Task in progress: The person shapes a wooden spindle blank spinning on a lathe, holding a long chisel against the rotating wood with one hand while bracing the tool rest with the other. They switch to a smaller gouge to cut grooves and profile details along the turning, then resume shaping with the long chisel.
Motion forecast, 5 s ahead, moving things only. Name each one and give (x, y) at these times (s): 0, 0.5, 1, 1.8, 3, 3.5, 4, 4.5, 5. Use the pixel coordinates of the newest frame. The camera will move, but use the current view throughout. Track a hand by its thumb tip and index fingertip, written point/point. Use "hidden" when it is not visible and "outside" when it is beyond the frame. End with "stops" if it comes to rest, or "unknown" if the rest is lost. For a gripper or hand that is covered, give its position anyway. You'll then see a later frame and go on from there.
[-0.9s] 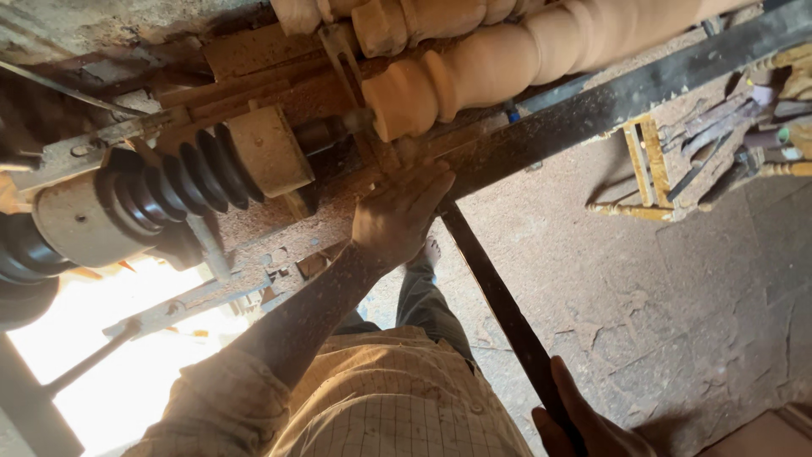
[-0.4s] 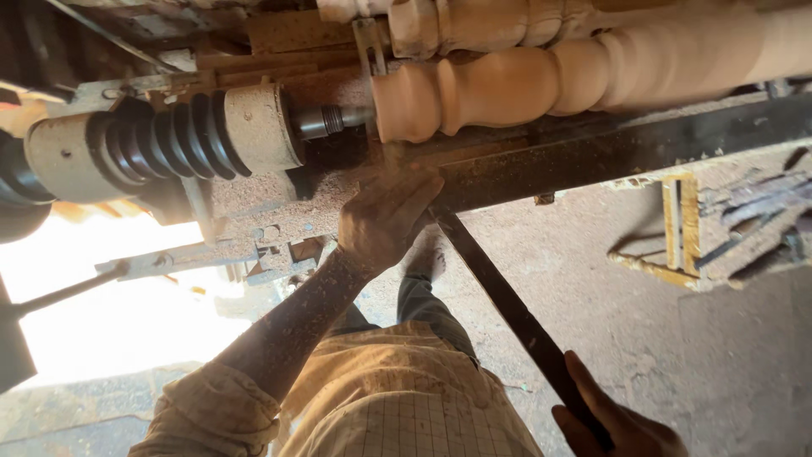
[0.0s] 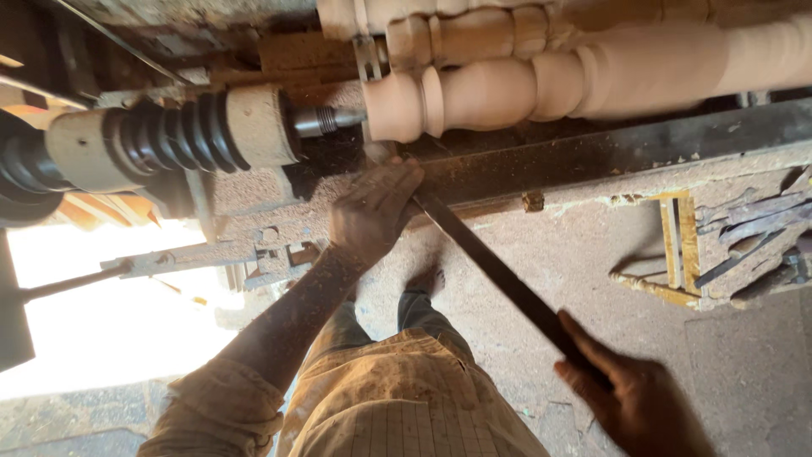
long narrow steel chisel: (492, 267) (414, 313) (376, 317) (427, 288) (472, 297) (503, 334) (611, 226) (592, 247) (481, 290)
left hand: (425, 198)/(418, 174) (421, 192)/(437, 182) (417, 201)/(433, 188) (418, 203)/(430, 186) (423, 196)/(422, 172) (379, 305)/(382, 267) (360, 342)/(346, 312) (360, 372)/(339, 357) (358, 383)/(345, 372)
right hand: (561, 376)/(563, 327) (465, 420)/(509, 376) (425, 445)/(478, 402) (512, 452)/(544, 396) (506, 398)/(525, 340) (492, 424)/(501, 407) (555, 248)/(568, 242) (560, 315)/(570, 307) (514, 316)/(516, 302)

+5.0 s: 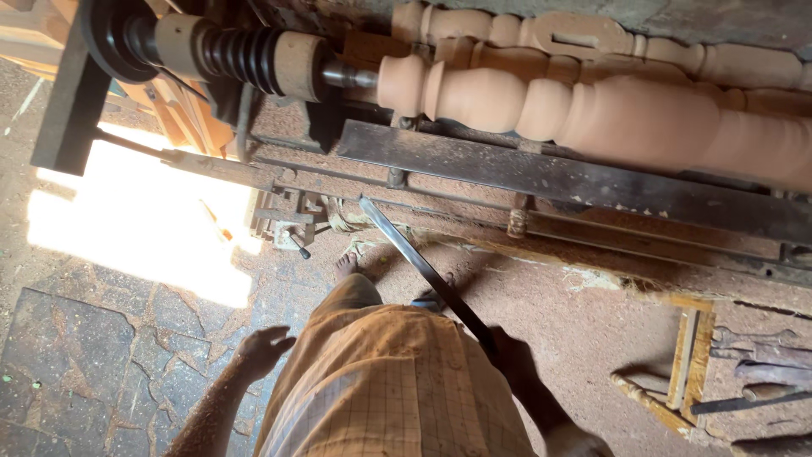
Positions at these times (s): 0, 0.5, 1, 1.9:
long narrow steel chisel: (431, 277) (362, 170) (348, 137) (348, 137)
wide flat-bladed chisel: (520, 207) (520, 207) (519, 215) (416, 217)
left hand: (305, 330)/(300, 318) (276, 355)/(269, 345) (234, 312)/(223, 301) (389, 239)/(402, 205)
right hand: (469, 336)/(478, 327) (357, 210)/(370, 211) (490, 215)/(538, 191) (406, 297)/(430, 270)

